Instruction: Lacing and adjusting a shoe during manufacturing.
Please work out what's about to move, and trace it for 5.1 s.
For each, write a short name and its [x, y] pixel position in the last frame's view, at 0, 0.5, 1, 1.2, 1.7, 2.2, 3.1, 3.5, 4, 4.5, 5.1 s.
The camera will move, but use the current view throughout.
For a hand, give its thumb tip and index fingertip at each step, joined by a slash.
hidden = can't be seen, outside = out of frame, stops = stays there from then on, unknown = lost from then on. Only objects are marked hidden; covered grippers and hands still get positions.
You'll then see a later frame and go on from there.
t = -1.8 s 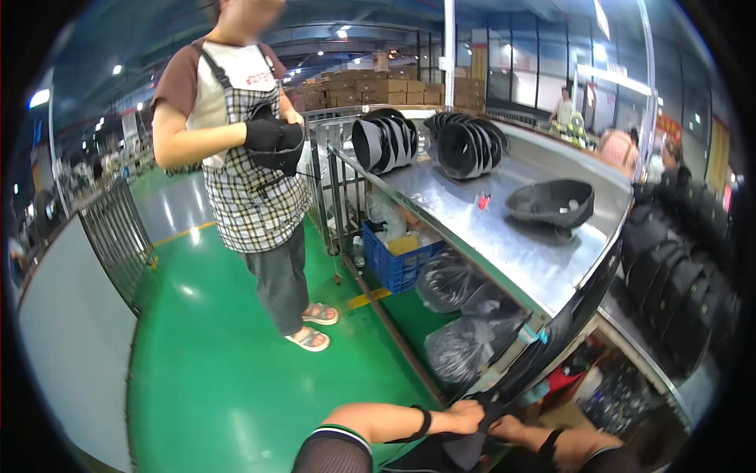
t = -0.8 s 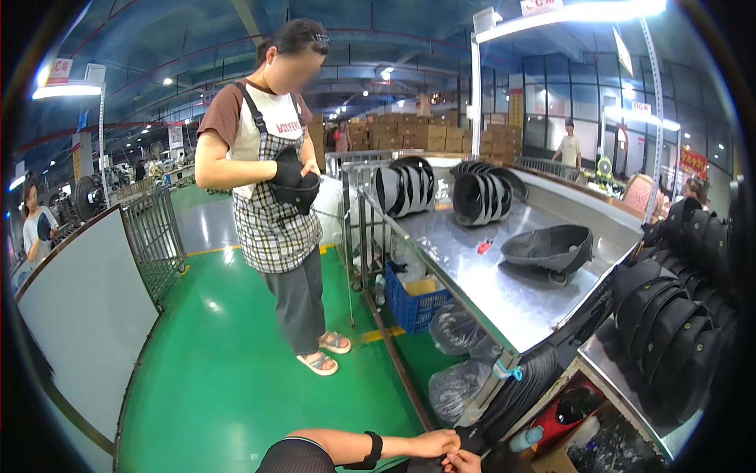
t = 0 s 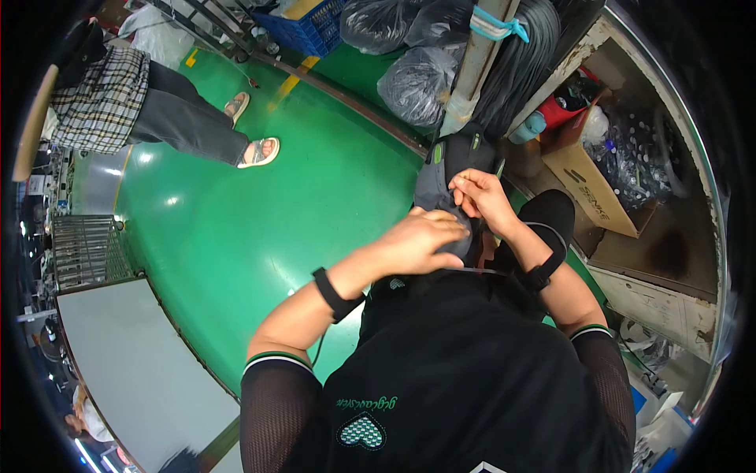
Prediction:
gray shoe upper with green accents: [449, 195] [450, 211] [446, 218] [446, 218] [446, 218] [441, 214] [438, 218] [438, 219] [439, 216] [431, 216] [434, 258]
gray shoelace: [456, 201] [465, 211] [478, 227] [421, 227] [458, 236] [460, 228] [455, 231] [449, 225] [444, 219] [440, 219] [458, 219]
left hand: [456, 266]/[460, 238] [456, 296]/[466, 262] [261, 196]/[266, 196] [199, 238]/[200, 237] [393, 210]/[391, 213] [432, 210]/[424, 213] [434, 220]/[420, 224] [426, 227]/[431, 216] [421, 214]/[419, 210] [418, 209]/[415, 201] [453, 190]/[451, 191]

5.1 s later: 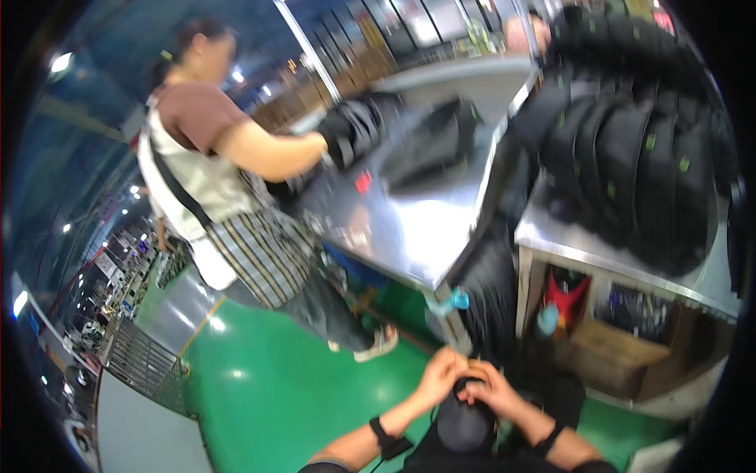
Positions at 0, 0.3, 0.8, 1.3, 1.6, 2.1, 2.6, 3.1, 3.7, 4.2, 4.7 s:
gray shoe upper with green accents: [464, 416] [465, 386] [476, 399] [481, 387] [481, 387] [475, 388] [474, 392] [478, 396] [480, 395] [466, 388] [467, 394]
gray shoelace: [476, 385] [479, 381] [510, 377] [485, 373] [479, 377] [475, 383] [471, 390] [476, 391] [483, 393] [467, 384] [472, 390]
left hand: [464, 366]/[463, 367] [453, 373]/[455, 364] [487, 387]/[477, 386] [341, 349]/[340, 349] [330, 356]/[331, 353] [452, 375]/[450, 375] [449, 384]/[446, 383] [457, 388]/[462, 377] [481, 364]/[479, 363] [473, 377]/[466, 371] [464, 374]/[465, 370]
right hand: [466, 389]/[464, 377] [552, 317]/[544, 314] [596, 322]/[587, 322] [661, 340]/[656, 338] [617, 339]/[615, 336] [502, 376]/[505, 376] [498, 381]/[503, 383] [500, 376]/[500, 372] [498, 374]/[498, 376] [473, 405]/[473, 411] [494, 387]/[492, 384]

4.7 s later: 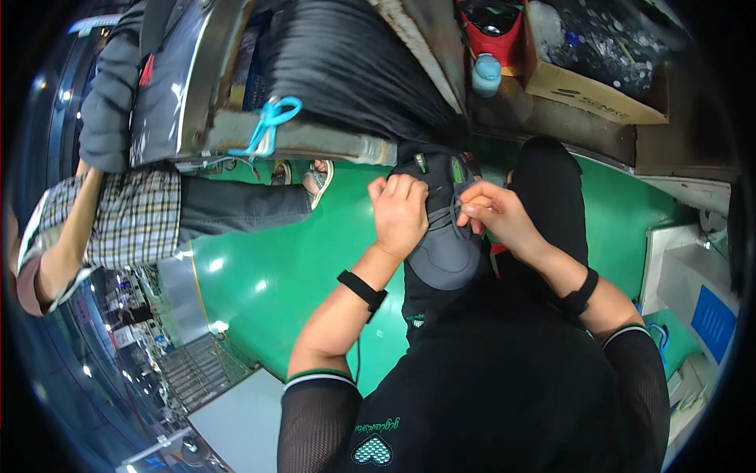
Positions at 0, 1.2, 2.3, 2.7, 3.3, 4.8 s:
gray shoe upper with green accents: [442, 218] [451, 208] [464, 188] [458, 190] [455, 197] [450, 199]
gray shoelace: [444, 216] [445, 199] [458, 176] [461, 178] [460, 190] [430, 188]
left hand: [425, 197]/[424, 193] [431, 205]/[427, 198] [424, 174]/[418, 175] [350, 186]/[348, 185] [445, 208]/[438, 203] [258, 227]/[257, 223]
right hand: [470, 205]/[466, 202] [458, 177]/[451, 174] [473, 149]/[472, 148] [567, 108]/[566, 109] [478, 225]/[477, 212] [468, 177]/[469, 173]

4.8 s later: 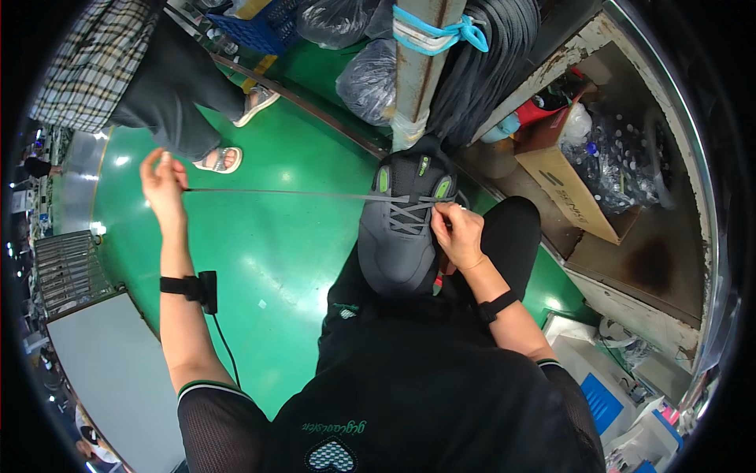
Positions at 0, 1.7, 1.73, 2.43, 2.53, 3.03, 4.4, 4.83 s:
gray shoelace: [399, 206] [430, 219] [434, 220] [412, 220] [412, 219] [413, 221] [408, 225] [406, 225]
left hand: [178, 150]/[179, 143] [408, 219]/[398, 213] [411, 219]/[401, 210] [375, 192]/[381, 185] [373, 197]/[377, 188] [378, 196]/[378, 193] [378, 205]/[387, 191] [386, 205]/[378, 197]
right hand: [437, 211]/[443, 209] [595, 265]/[592, 258] [607, 276]/[605, 269] [453, 210]/[452, 209] [451, 208]/[450, 210] [459, 210]/[453, 199] [449, 215]/[451, 203] [432, 205]/[436, 201]

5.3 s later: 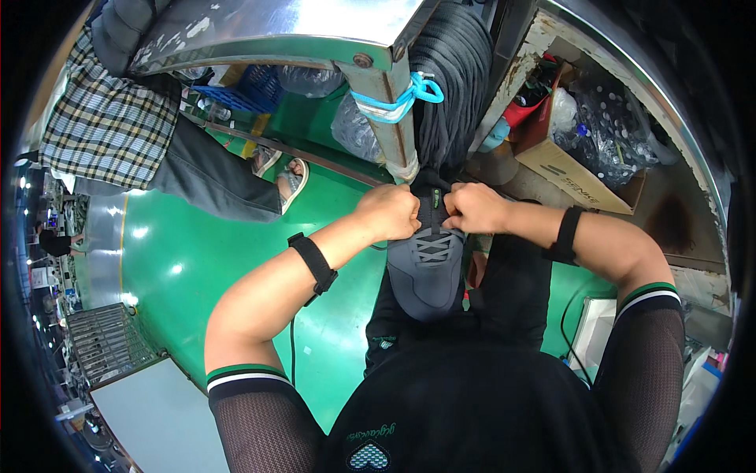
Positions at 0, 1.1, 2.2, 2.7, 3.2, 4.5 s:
left hand: [415, 226]/[406, 221] [422, 203]/[423, 203] [397, 205]/[395, 202] [395, 219]/[393, 218] [408, 213]/[401, 213] [402, 224]/[412, 215]
right hand: [450, 226]/[455, 215] [436, 237]/[439, 237] [465, 216]/[466, 216] [556, 201]/[550, 206] [470, 218]/[471, 217] [466, 224]/[469, 212]

